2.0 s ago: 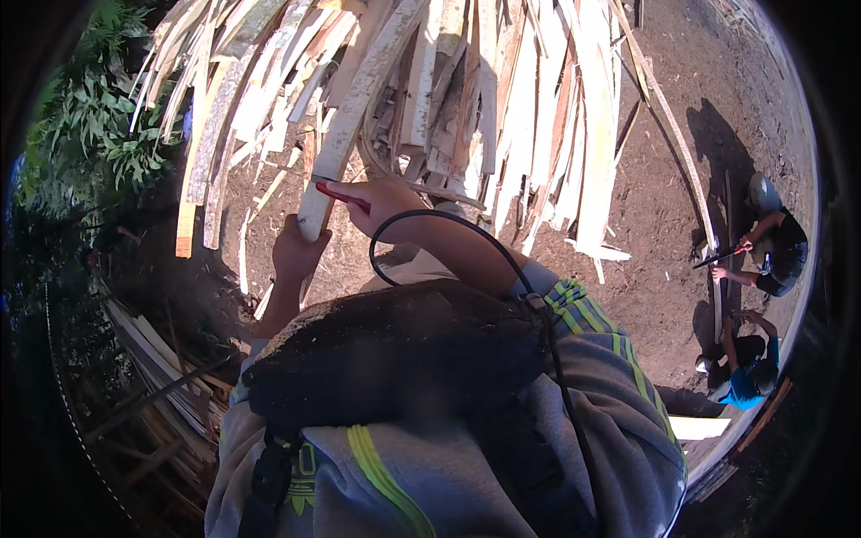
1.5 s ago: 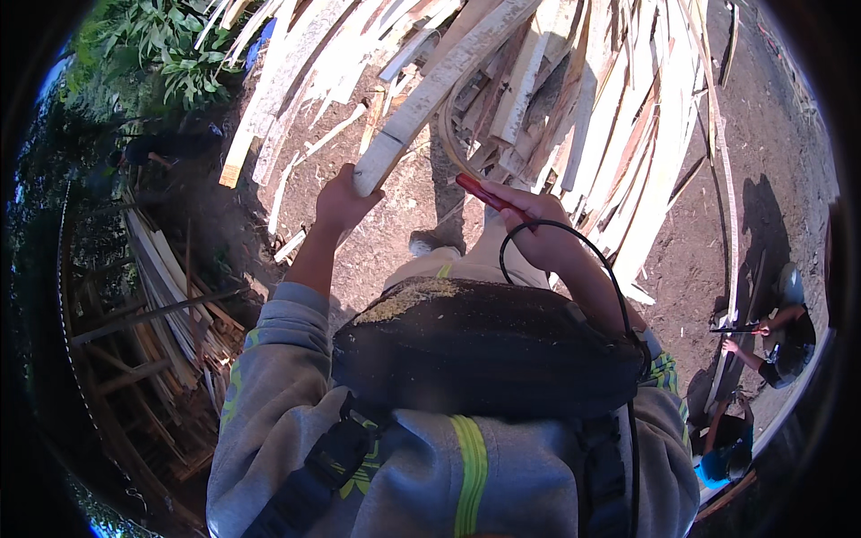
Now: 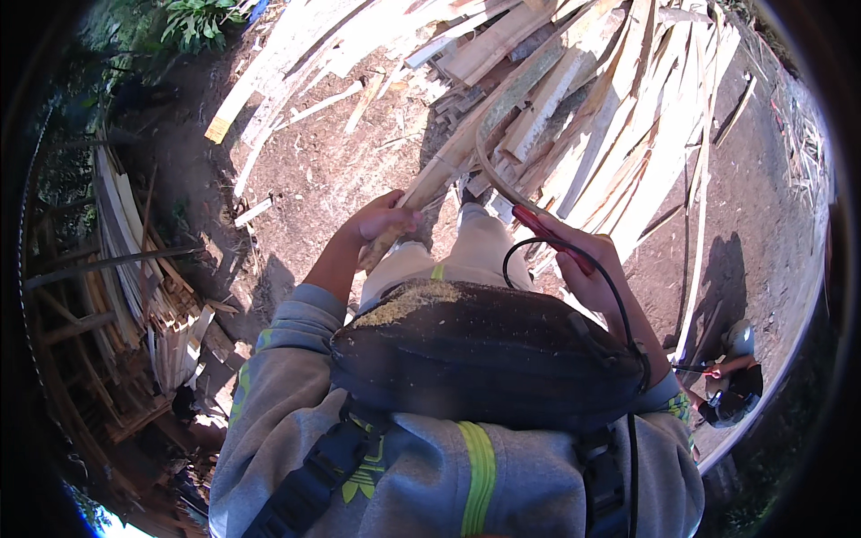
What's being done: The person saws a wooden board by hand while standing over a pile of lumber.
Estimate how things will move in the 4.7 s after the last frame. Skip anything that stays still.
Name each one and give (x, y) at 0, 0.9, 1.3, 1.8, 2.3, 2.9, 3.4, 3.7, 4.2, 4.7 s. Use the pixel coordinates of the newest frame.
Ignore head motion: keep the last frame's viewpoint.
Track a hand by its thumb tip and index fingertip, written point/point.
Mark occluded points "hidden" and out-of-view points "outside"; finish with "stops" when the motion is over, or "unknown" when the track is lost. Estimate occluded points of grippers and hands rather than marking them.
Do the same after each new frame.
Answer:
red-handled hand saw: (525, 217) (509, 171) (670, 164) (611, 278) (479, 208) (492, 182) (505, 175) (490, 176) (460, 164) (449, 147)
long pale wooden board: (460, 145) (461, 165) (457, 152) (461, 163) (458, 140) (461, 126) (459, 110) (455, 118) stops
thin curved bark strip: (484, 128) (500, 127) (481, 97) stops
left hand: (417, 215)/(416, 205) (432, 225)/(432, 217) (416, 203)/(414, 202) (416, 221)/(413, 209) (407, 215)/(394, 208) (396, 215)/(381, 210) (385, 207)/(366, 201) (386, 215)/(370, 206) (382, 209)/(364, 206) (381, 206)/(366, 204)
right hand: (565, 255)/(542, 218) (568, 194)/(554, 162) (714, 227)/(715, 193) (651, 319)/(632, 275) (514, 243)/(486, 205) (528, 216)/(505, 180) (546, 211)/(521, 182) (525, 210)/(510, 184) (497, 209)/(482, 181) (480, 187)/(463, 153)

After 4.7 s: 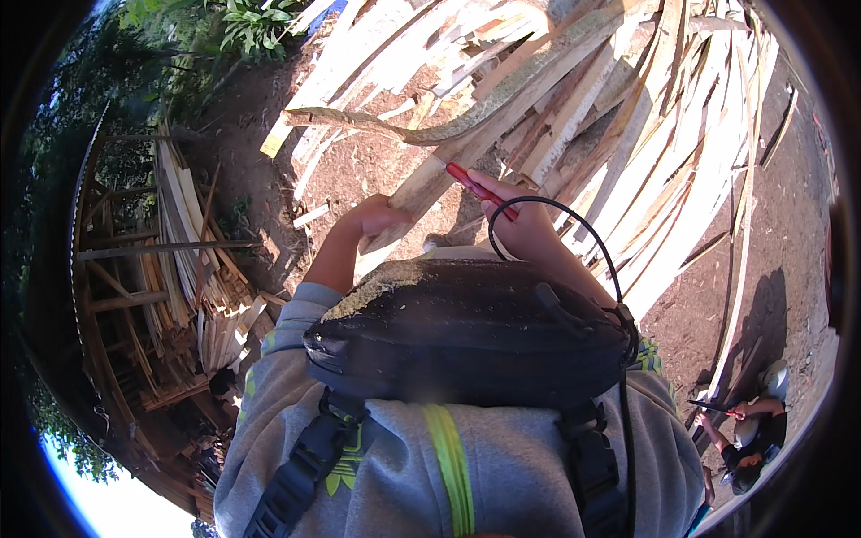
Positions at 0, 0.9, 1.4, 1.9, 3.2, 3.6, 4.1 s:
red-handled hand saw: (457, 174) (458, 180) (476, 195) (493, 201) (447, 155) (464, 173) (454, 166)
left hand: (411, 222)/(400, 219) (398, 206)/(385, 203) (405, 215)/(396, 212) (401, 212)/(391, 208) (405, 204)/(395, 199) (421, 196)/(401, 193) (420, 186)/(396, 190)
right hand: (484, 210)/(471, 178) (491, 220)/(477, 190) (510, 233)/(496, 201) (523, 241)/(513, 213) (474, 183)/(461, 155) (490, 207)/(478, 178) (484, 198)/(470, 169)

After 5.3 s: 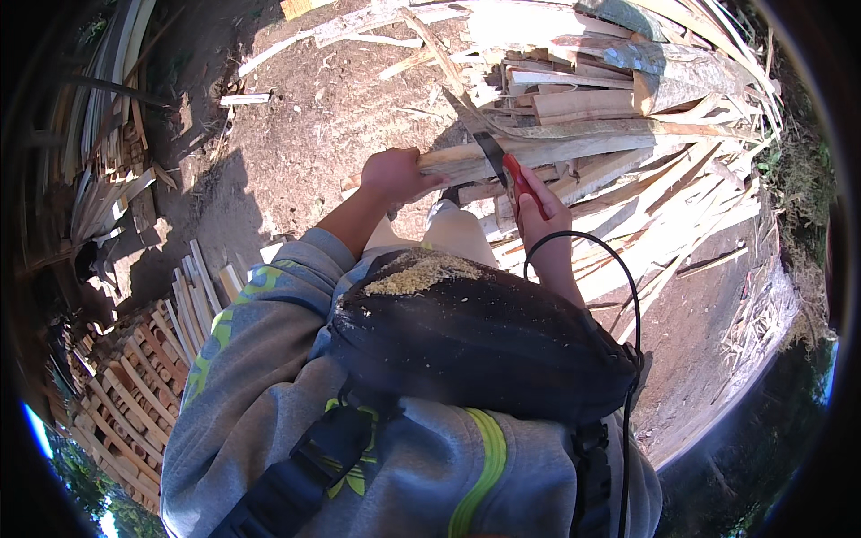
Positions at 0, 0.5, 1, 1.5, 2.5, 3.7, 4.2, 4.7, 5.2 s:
red-handled hand saw: (506, 161) (526, 191) (517, 188) (527, 201) (530, 211) (513, 173) (528, 173) (514, 169) (509, 188)
long pale wooden board: (531, 152) (534, 140) (524, 142) (525, 137) (520, 139) (534, 131) (525, 131) (522, 139) (534, 148)
left hand: (444, 184)/(412, 171) (440, 166)/(405, 153) (436, 173)/(399, 158) (437, 162)/(398, 151) (434, 162)/(397, 148) (437, 145)/(396, 127) (431, 154)/(392, 132) (426, 171)/(393, 148) (435, 184)/(399, 163)
right hand: (521, 199)/(519, 172) (546, 231)/(543, 203) (529, 228)/(532, 197) (542, 245)/(542, 213) (541, 260)/(541, 229) (518, 222)/(523, 188) (556, 211)/(551, 179) (532, 212)/(529, 173) (521, 232)/(521, 200)

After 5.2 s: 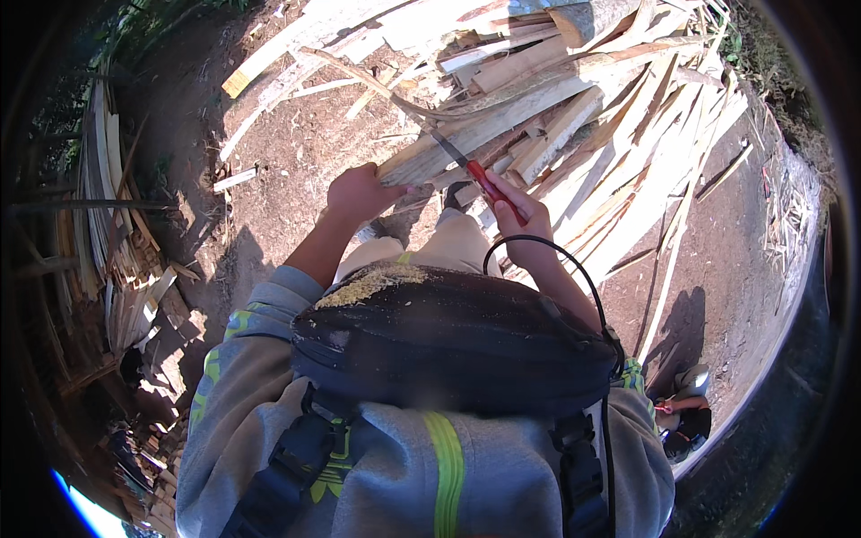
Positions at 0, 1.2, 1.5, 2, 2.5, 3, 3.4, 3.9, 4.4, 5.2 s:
red-handled hand saw: (471, 167) (473, 154) (467, 131) (472, 161) (464, 155) (439, 87) (511, 189) (482, 199) (474, 203) (495, 203)
left hand: (412, 192)/(375, 186) (403, 191)/(363, 176) (409, 199)/(367, 188) (409, 197)/(365, 185) (407, 197)/(365, 187) (408, 203)/(368, 191) (393, 195)/(360, 186) (400, 189)/(370, 190) (417, 183)/(391, 162) (384, 196)/(380, 176)
right hand: (498, 204)/(487, 173) (496, 194)/(484, 153) (489, 158)/(474, 124) (501, 206)/(488, 163) (485, 199)/(477, 160) (480, 146)/(464, 98) (534, 234)/(527, 192) (503, 241)/(502, 206) (489, 245)/(494, 216) (515, 237)/(507, 205)

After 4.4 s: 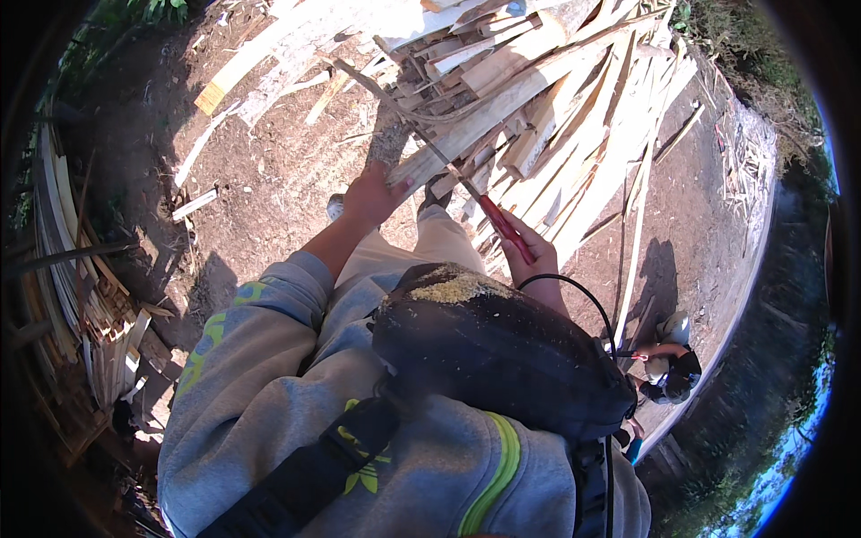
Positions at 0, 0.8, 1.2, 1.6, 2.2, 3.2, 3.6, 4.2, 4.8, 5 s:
red-handled hand saw: (483, 203) (508, 200) (508, 207) (501, 211) (489, 208) (518, 191) (490, 192) (495, 196) (587, 121) (563, 78)
long pale wooden board: (476, 124) (460, 122) (450, 131) (461, 132) (463, 134) (481, 131) (471, 136) stops
left hand: (413, 185)/(380, 166) (376, 202)/(370, 182) (374, 202)/(369, 182) (390, 209)/(384, 186) (391, 198)/(387, 179) (404, 213)/(396, 189) (400, 190)/(378, 196) (387, 194)/(377, 215) (381, 195)/(372, 217) (379, 197)/(370, 219)
right hand: (502, 241)/(504, 213) (524, 230)/(513, 201) (529, 233)/(518, 205) (521, 237)/(514, 208) (513, 239)/(503, 210) (550, 230)/(539, 198) (523, 217)/(510, 193) (528, 222)/(518, 191) (584, 159)/(583, 136) (545, 116)/(548, 95)

